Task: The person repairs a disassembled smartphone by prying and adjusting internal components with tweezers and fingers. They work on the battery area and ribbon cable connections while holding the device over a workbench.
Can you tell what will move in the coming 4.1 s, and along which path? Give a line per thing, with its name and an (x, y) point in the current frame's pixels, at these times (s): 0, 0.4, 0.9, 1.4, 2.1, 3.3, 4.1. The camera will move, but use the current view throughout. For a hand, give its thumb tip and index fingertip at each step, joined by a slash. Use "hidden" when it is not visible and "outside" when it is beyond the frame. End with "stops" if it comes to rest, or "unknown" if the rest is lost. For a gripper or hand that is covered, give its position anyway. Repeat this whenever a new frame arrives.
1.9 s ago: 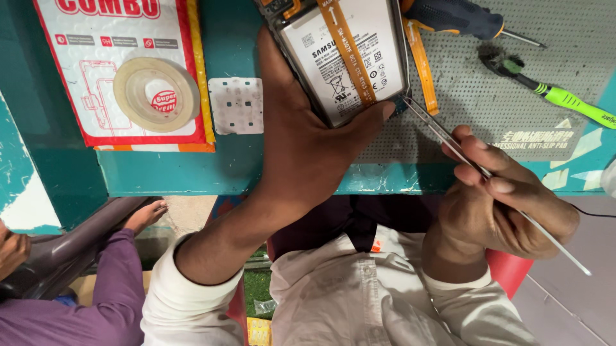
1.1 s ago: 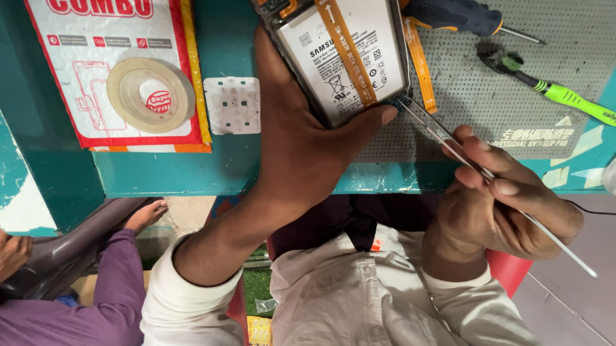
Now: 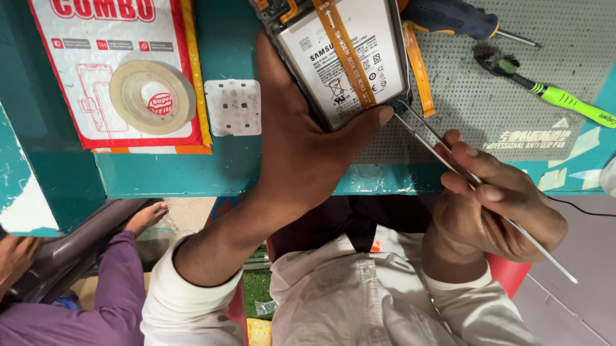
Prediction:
long metal tweezers: (483, 191) (482, 195) (486, 194) (488, 191) (494, 188) (507, 189) (517, 172)
left hand: (382, 111)/(306, 28) (380, 106)/(311, 36) (382, 107)/(311, 36) (382, 109)/(309, 31) (384, 108)/(313, 37) (391, 120)/(314, 31) (394, 122)/(317, 25)
right hand: (459, 174)/(492, 184) (454, 179)/(494, 193) (464, 179)/(503, 196) (468, 172)/(502, 190) (479, 163)/(507, 186) (493, 171)/(526, 190) (510, 161)/(541, 162)

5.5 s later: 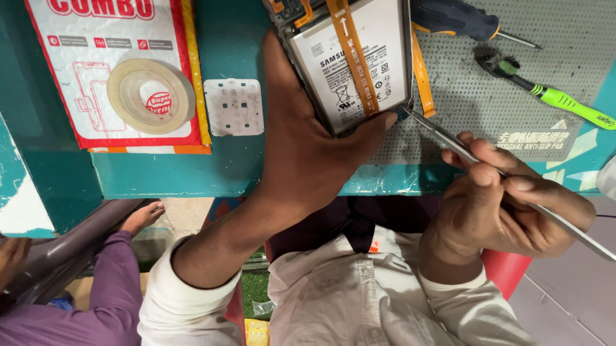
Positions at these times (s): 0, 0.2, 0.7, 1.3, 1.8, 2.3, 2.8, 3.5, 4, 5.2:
long metal tweezers: (514, 185) (515, 184) (514, 184) (513, 185) (506, 195) (501, 196) (497, 197) (492, 199) (493, 197) (497, 197)
left hand: (387, 115)/(318, 37) (388, 114)/(316, 32) (400, 126)/(321, 29) (389, 113)/(313, 26) (386, 104)/(313, 23) (387, 110)/(319, 33) (382, 108)/(311, 26) (383, 110)/(314, 34) (390, 114)/(321, 35) (388, 115)/(321, 39)
right hand: (496, 164)/(528, 182) (497, 162)/(531, 179) (497, 165)/(532, 182) (499, 167)/(533, 182) (488, 178)/(524, 197) (483, 177)/(515, 196) (480, 176)/(511, 194) (476, 183)/(505, 197) (474, 178)/(505, 194) (477, 176)/(511, 197)

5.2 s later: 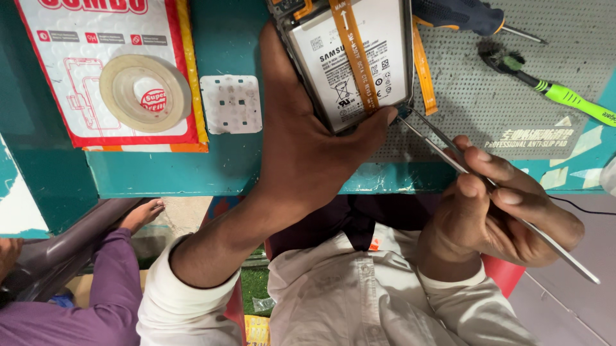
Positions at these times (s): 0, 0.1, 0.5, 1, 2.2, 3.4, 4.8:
opened Samsung smartphone with exposed battery: (346, 52) (346, 52) (345, 52) (345, 52) (348, 53) (325, 40) (336, 42)
long metal tweezers: (500, 195) (499, 195) (501, 196) (505, 194) (521, 168) (440, 114) (442, 141)
left hand: (388, 111)/(320, 32) (389, 110)/(321, 35) (389, 110)/(321, 35) (388, 109)/(318, 29) (388, 111)/(321, 33) (384, 99)/(305, 37) (378, 97)/(319, 45)
right hand: (479, 174)/(514, 195) (481, 175)/(514, 195) (479, 177)/(515, 196) (478, 177)/(520, 193) (534, 164)/(572, 172) (430, 112)/(451, 87) (386, 132)/(419, 111)

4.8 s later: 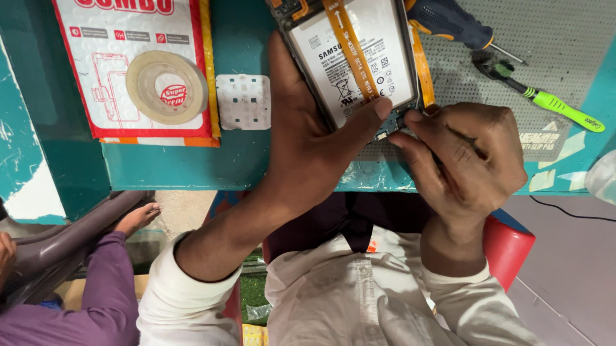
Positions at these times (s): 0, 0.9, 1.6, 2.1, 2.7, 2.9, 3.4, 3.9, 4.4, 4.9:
opened Samsung smartphone with exposed battery: (345, 53) (352, 55) (330, 52) (335, 54) (339, 55) (345, 57) (348, 60) (349, 62) (349, 61) (354, 64)
long metal tweezers: (438, 144) (436, 147) (445, 98) (525, 187) (479, 196) (487, 197) (491, 193) (491, 191) stops
left hand: (382, 102)/(330, 55) (382, 106)/(332, 52) (370, 94)/(304, 40) (373, 98)/(315, 47) (375, 100)/(323, 55) (379, 102)/(325, 56) (381, 106)/(324, 51) (379, 106)/(326, 56) (380, 107)/(326, 52) (389, 113)/(326, 43)
right hand: (386, 136)/(417, 116) (378, 146)/(418, 116) (437, 111)/(456, 100) (529, 187)/(554, 176) (457, 196)/(495, 184) (462, 193)/(497, 183) (465, 188)/(499, 177) (465, 184)/(500, 174) (473, 182)/(510, 176) (473, 182)/(512, 179)

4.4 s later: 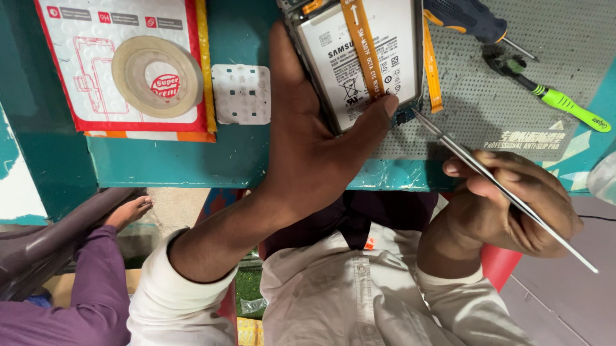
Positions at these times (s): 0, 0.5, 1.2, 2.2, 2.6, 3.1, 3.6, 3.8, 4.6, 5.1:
left hand: (387, 100)/(330, 38) (396, 107)/(331, 29) (402, 113)/(337, 41) stops

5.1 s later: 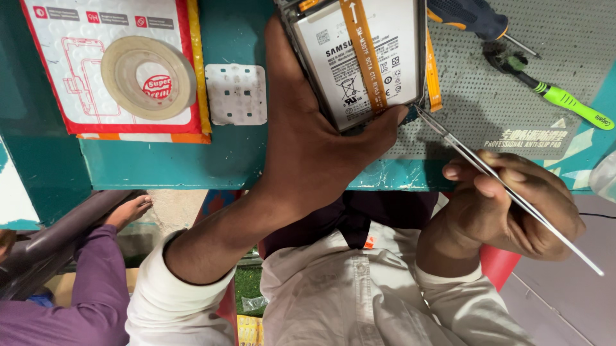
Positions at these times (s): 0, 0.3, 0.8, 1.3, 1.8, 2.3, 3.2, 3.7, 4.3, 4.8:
left hand: (400, 109)/(332, 35) (399, 108)/(331, 35) (400, 112)/(328, 29) (396, 112)/(327, 29) (394, 114)/(321, 23) (395, 113)/(320, 24) (396, 113)/(319, 24) (395, 111)/(325, 30) (395, 111)/(325, 30) (392, 106)/(323, 35)
right hand: (490, 180)/(518, 173) (489, 181)/(519, 172) (494, 178)/(524, 176) (492, 179)/(515, 170) (495, 181)/(525, 175) (489, 181)/(527, 180) (488, 184)/(525, 177) (490, 184)/(525, 176) (496, 180)/(528, 179) (496, 182)/(529, 183)

